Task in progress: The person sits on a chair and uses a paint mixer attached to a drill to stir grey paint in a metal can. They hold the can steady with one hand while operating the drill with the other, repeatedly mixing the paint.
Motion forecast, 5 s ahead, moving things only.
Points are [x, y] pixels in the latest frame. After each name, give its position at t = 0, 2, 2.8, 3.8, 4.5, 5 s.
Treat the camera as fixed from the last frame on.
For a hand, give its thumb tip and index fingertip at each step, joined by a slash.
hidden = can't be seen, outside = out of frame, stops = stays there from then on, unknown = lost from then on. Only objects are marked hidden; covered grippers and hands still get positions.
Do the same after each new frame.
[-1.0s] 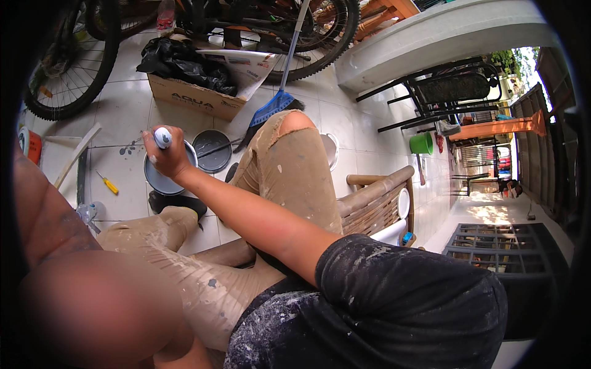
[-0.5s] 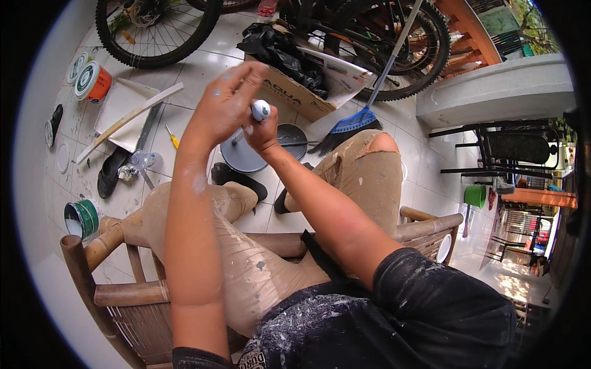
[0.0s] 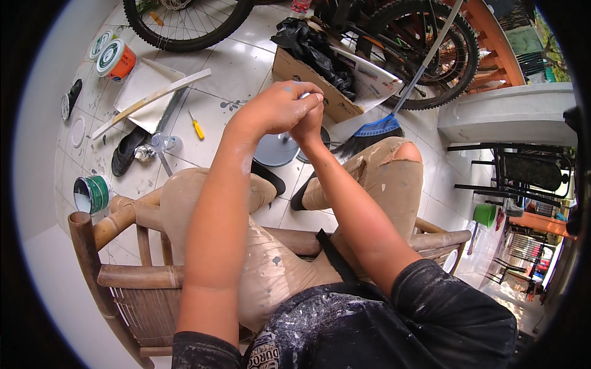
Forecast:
long grey stirring rod with rounded cap: [292, 127] [284, 147] [279, 139] [279, 131] [280, 130] [274, 125]
left hand: [317, 96]/[313, 96] [312, 114]/[311, 105] [314, 112]/[313, 102] [307, 103]/[310, 95] [307, 102]/[313, 93] [314, 93]/[320, 85]
right hand: [281, 99]/[283, 97] [281, 110]/[282, 108] [280, 104]/[281, 102] [276, 99]/[279, 101] [278, 98]/[281, 96] [280, 87]/[283, 86]

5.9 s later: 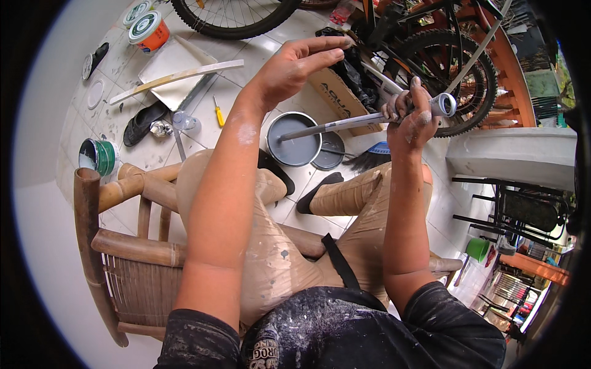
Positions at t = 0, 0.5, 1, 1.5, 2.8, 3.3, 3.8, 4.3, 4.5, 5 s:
long grey stirring rod with rounded cap: [362, 121] [356, 129] [365, 131] [358, 136] [342, 108] [340, 120] [338, 106] [340, 117] [331, 138] [345, 121]
left hand: [340, 53]/[349, 42] [339, 58]/[345, 45] [343, 66]/[347, 53] [344, 67]/[347, 52] [336, 59]/[331, 49] [332, 54]/[329, 48] [332, 58]/[328, 52] [325, 47]/[321, 44] [329, 46]/[325, 44] [325, 42]/[323, 43]
right hand: [410, 81]/[405, 101] [399, 86]/[394, 104] [415, 101]/[406, 118] [403, 93]/[394, 112] [373, 66]/[367, 92] [370, 69]/[367, 96] [372, 63]/[364, 88] [373, 71]/[363, 92] [363, 92]/[353, 111] [365, 79]/[358, 103]

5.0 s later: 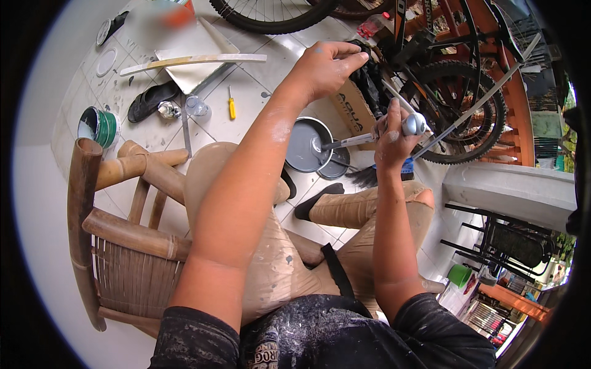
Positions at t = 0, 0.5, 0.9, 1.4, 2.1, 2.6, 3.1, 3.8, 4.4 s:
long grey stirring rod with rounded cap: [368, 137] [321, 133] [344, 147] [341, 132] [358, 158] [381, 152] [346, 118] [361, 156] [358, 146]
left hand: [365, 57]/[359, 57] [365, 62]/[356, 59] [370, 58]/[360, 56] [360, 55]/[349, 50] [372, 76]/[361, 65] [363, 66]/[353, 57] [350, 77]/[357, 61] [350, 78]/[353, 60] [349, 74]/[353, 57]
right hand: [394, 100]/[383, 122] [340, 105]/[334, 127] [362, 113]/[357, 130] [354, 105]/[351, 125] [395, 145]/[389, 146] [443, 126]/[433, 141] [384, 84]/[375, 105] [420, 148]/[411, 153] [384, 116]/[378, 129]

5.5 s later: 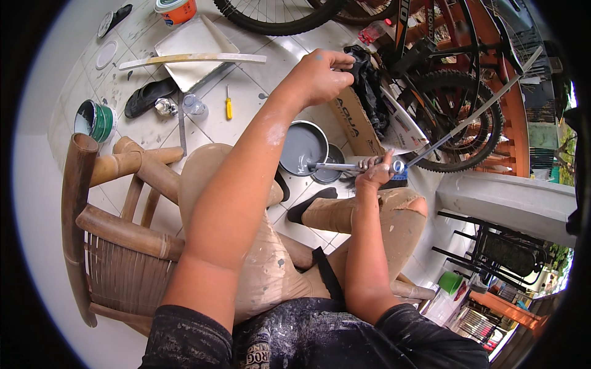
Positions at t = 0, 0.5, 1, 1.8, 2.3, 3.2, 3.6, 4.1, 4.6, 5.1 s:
long grey stirring rod with rounded cap: [353, 168] [365, 151] [355, 158] [364, 141] [358, 161] [358, 163] [368, 144] [355, 160] [377, 144] [356, 161]
right hand: [392, 147]/[382, 158] [436, 147]/[424, 153] [391, 133]/[382, 146] [414, 121]/[402, 132] [411, 147]/[399, 154] [407, 148]/[394, 159] [439, 135]/[425, 139] [398, 138]/[387, 151] [434, 127]/[418, 140] [408, 150]/[395, 155]

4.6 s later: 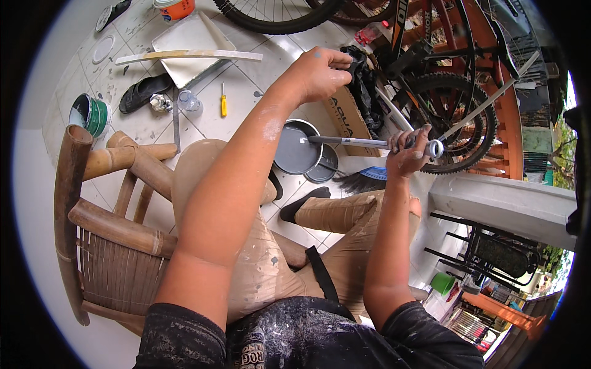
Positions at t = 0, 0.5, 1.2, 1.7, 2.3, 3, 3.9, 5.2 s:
long grey stirring rod with rounded cap: [371, 143] [350, 161] [349, 157] [363, 143] [351, 163] [344, 159] [342, 155] [346, 154]
left hand: [347, 78]/[350, 62] [348, 77]/[349, 61] [347, 79]/[349, 62] [348, 80]/[349, 64] [347, 83]/[348, 67] [348, 90]/[349, 72] [338, 159]/[334, 154] [343, 160]/[337, 153]
right hand: [429, 128]/[413, 140] [402, 150]/[389, 155] [389, 137]/[379, 148] [426, 134]/[413, 142] [403, 157]/[393, 163] [385, 140]/[376, 149] [380, 131]/[372, 144] [381, 131]/[372, 143]

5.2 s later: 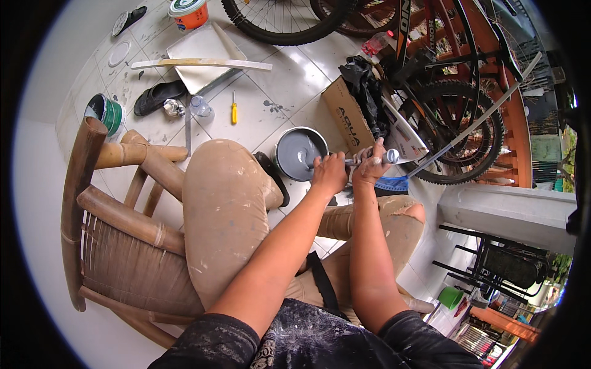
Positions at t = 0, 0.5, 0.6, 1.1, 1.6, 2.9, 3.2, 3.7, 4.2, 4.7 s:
long grey stirring rod with rounded cap: [351, 161] [354, 154] [347, 162] [346, 162] [350, 166] [343, 168] [335, 151] [339, 157] [337, 154] [339, 151]
left hand: [349, 168]/[343, 161] [352, 159]/[349, 154] [345, 162]/[342, 158] [344, 162]/[341, 158] [344, 166]/[344, 161] [341, 167]/[336, 167] [338, 138]/[333, 147] [339, 148]/[332, 154] [338, 148]/[333, 157] [338, 154]/[335, 151]
right hand: [385, 138]/[376, 150] [386, 135]/[377, 144] [379, 136]/[370, 147] [383, 140]/[373, 152] [388, 145]/[378, 156] [370, 145]/[362, 156] [357, 131]/[349, 148] [368, 134]/[359, 149] [356, 124]/[350, 141] [356, 129]/[350, 146]

